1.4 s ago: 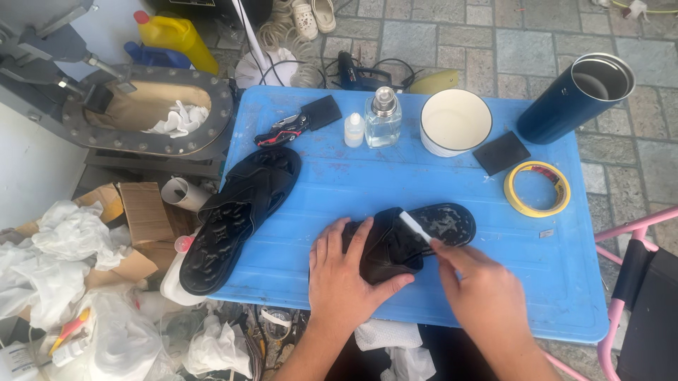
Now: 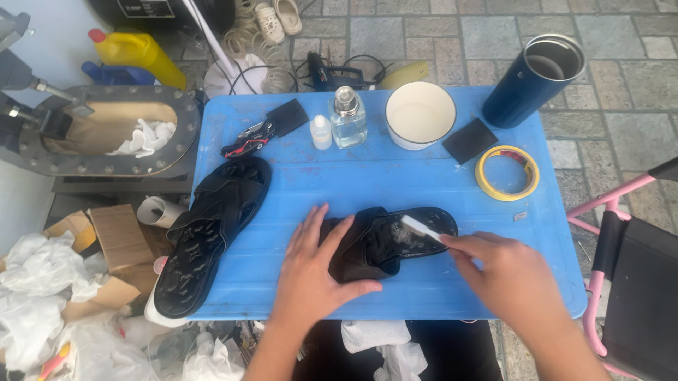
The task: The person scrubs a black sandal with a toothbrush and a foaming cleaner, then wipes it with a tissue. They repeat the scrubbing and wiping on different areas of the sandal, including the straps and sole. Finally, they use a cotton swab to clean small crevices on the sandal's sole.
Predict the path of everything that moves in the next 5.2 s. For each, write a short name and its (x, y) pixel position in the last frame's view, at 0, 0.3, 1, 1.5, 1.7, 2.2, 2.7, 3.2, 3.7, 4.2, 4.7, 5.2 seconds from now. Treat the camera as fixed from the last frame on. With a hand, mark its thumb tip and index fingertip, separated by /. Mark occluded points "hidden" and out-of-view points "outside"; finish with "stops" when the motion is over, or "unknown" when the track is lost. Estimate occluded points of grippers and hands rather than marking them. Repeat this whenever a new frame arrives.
white toothbrush: (436, 237) (404, 223) (406, 227) (350, 226) (380, 229) (420, 239) (402, 247) (399, 243) (396, 238) (465, 242) (455, 239) (417, 239)
left hand: (381, 289)/(349, 218) (373, 296)/(336, 207) (368, 289)/(314, 203) (370, 290)/(321, 206) (369, 286)/(323, 205) (368, 285)/(326, 206) (368, 286)/(330, 211) (367, 286)/(328, 210) (367, 285)/(328, 208) (369, 284)/(328, 211) (381, 291)/(318, 226) (394, 297)/(320, 228)
right hand: (448, 256)/(442, 238) (427, 242)/(410, 226) (425, 241)/(410, 229) (394, 238)/(375, 228) (403, 242)/(380, 229) (440, 250)/(423, 240) (431, 260)/(414, 247) (393, 267)/(376, 259) (422, 255)/(408, 241) (485, 269)/(473, 245) (468, 267)/(462, 246) (437, 262)/(428, 245)

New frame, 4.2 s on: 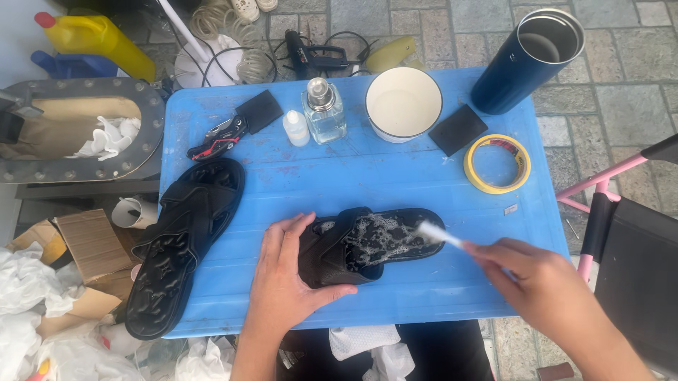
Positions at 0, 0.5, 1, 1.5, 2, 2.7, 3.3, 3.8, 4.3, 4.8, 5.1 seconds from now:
black cross-strap sandal: (358, 244) (358, 248) (367, 250) (367, 248) (366, 244) (363, 248) (366, 261) (367, 257) (362, 253) stops
white toothbrush: (458, 242) (447, 240) (406, 241) (438, 223) (450, 229) (408, 233) (367, 260) (391, 254) (377, 262) (376, 266) (383, 262)
left hand: (355, 291)/(309, 215) (368, 298)/(299, 232) (382, 304)/(301, 233) (378, 307)/(299, 232) (380, 305)/(301, 232) (377, 307)/(306, 231) (329, 345)/(275, 260) (326, 335)/(276, 256) (319, 334)/(279, 245) stops
right hand: (478, 271)/(466, 246) (460, 270)/(454, 248) (427, 267)/(417, 248) (451, 253)/(443, 232) (463, 262)/(458, 242) (429, 263)/(417, 241) (384, 273)/(380, 261) (405, 263)/(402, 254) (412, 257)/(376, 254) (419, 263)/(393, 259) (424, 258)/(395, 254)

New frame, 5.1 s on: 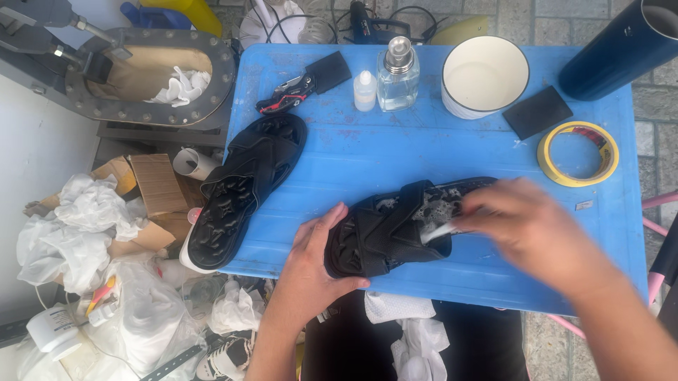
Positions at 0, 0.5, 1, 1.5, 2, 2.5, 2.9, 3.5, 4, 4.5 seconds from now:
black cross-strap sandal: (408, 223) (409, 222) (411, 222) (417, 221) (417, 221) (419, 219) (420, 220) (423, 221) (423, 221) (408, 222)
white toothbrush: (443, 230) (451, 222) (438, 198) (536, 193) (477, 242) (455, 227) (504, 211) (598, 159) (592, 164) (592, 164)
white tissue: (411, 328) (411, 328) (411, 328) (411, 328) (411, 328) (411, 328) (411, 328) (427, 322) (514, 305) (477, 229)
left hand: (367, 287)/(339, 203) (367, 286)/(340, 204) (369, 286)/(344, 203) (371, 282)/(342, 201) (376, 283)/(347, 203) (376, 283)/(347, 201) (379, 282)/(348, 200) (434, 355)/(441, 341) (478, 329)/(464, 287) (399, 281)/(370, 183)
right hand: (488, 231)/(458, 222) (501, 230)/(468, 219) (480, 213)/(445, 195) (577, 210)/(547, 190) (500, 268)/(497, 247) (478, 260)/(470, 242) (518, 240)/(515, 224) (614, 188)/(613, 164) (511, 315)/(524, 262) (486, 239)/(473, 205)

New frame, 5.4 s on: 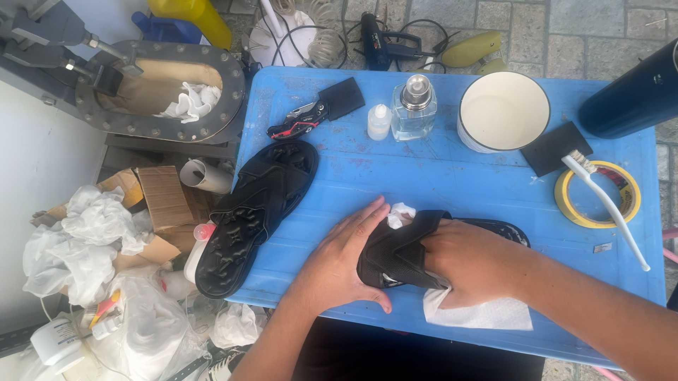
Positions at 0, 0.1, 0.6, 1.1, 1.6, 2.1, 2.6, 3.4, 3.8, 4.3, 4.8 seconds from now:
black cross-strap sandal: (415, 250) (415, 250) (420, 250) (419, 249) (431, 248) (408, 250) (411, 244) (411, 244) (411, 244) (415, 244) (423, 249)
white tissue: (471, 309) (470, 310) (479, 288) (467, 306) (533, 259) (495, 229) (504, 238) (507, 249) (495, 252) (481, 237) (510, 238)
left hand: (390, 316)/(385, 205) (390, 317)/(385, 206) (393, 304)/(390, 206) (390, 301)/(386, 204) (390, 297)/(388, 205) (385, 297)/(388, 206) (421, 329)/(448, 275) (371, 245)/(378, 216) (392, 264)/(385, 216) (429, 298)/(412, 203) (433, 300)/(410, 200)
right hand: (443, 298)/(411, 271) (441, 298)/(413, 276) (489, 305)/(472, 284) (452, 281)/(447, 278) (547, 294)/(529, 268) (447, 264)/(437, 239) (472, 278)/(474, 253) (484, 260)/(482, 242) (469, 262)/(482, 243) (439, 269)/(429, 254) (464, 262)/(453, 236)

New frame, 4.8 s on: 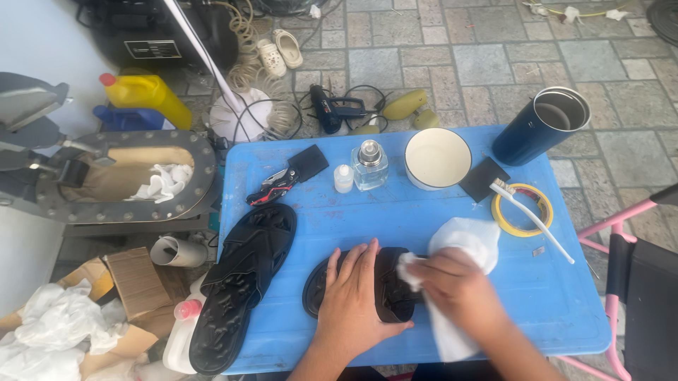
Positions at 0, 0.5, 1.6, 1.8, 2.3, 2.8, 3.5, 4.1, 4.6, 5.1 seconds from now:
white tissue: (458, 259) (484, 267) (471, 263) (452, 266) (482, 299) (407, 293) (455, 294) (443, 319) (435, 313) (435, 300)
right hand: (427, 288)/(412, 266) (464, 301)/(445, 289) (445, 298)/(429, 287) (422, 300)/(407, 271) (499, 324)/(502, 292) (418, 303)/(401, 273) (466, 308)/(457, 271) (442, 311)/(423, 300) (423, 308)/(412, 299) (435, 295)/(421, 284)

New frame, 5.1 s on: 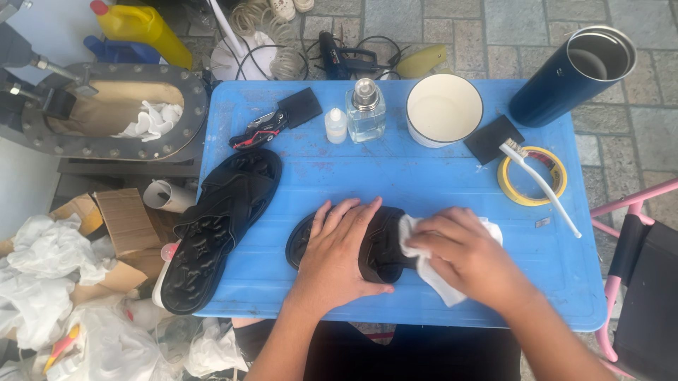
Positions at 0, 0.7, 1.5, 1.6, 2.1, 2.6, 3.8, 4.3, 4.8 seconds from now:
black cross-strap sandal: (381, 243) (386, 243) (379, 241) (372, 244) (378, 241) (378, 239) (369, 237) stops
white tissue: (430, 265) (450, 282) (457, 243) (396, 247) (438, 204) (460, 205) (491, 263) (446, 292) (288, 208)
left hand: (392, 295)/(378, 199) (391, 285)/(380, 204) (393, 288)/(352, 212) (394, 288)/(350, 209) (391, 291)/(344, 210) (390, 284)/(364, 216) (385, 210)/(364, 222) (455, 329)/(468, 289) (283, 225)/(319, 195)
right hand: (431, 260)/(417, 246) (438, 288)/(438, 280) (458, 258)/(462, 230) (406, 266)/(399, 237) (437, 215)/(442, 195) (453, 213)/(461, 195) (511, 276)/(512, 252) (450, 313)/(456, 275) (550, 199)/(562, 184)

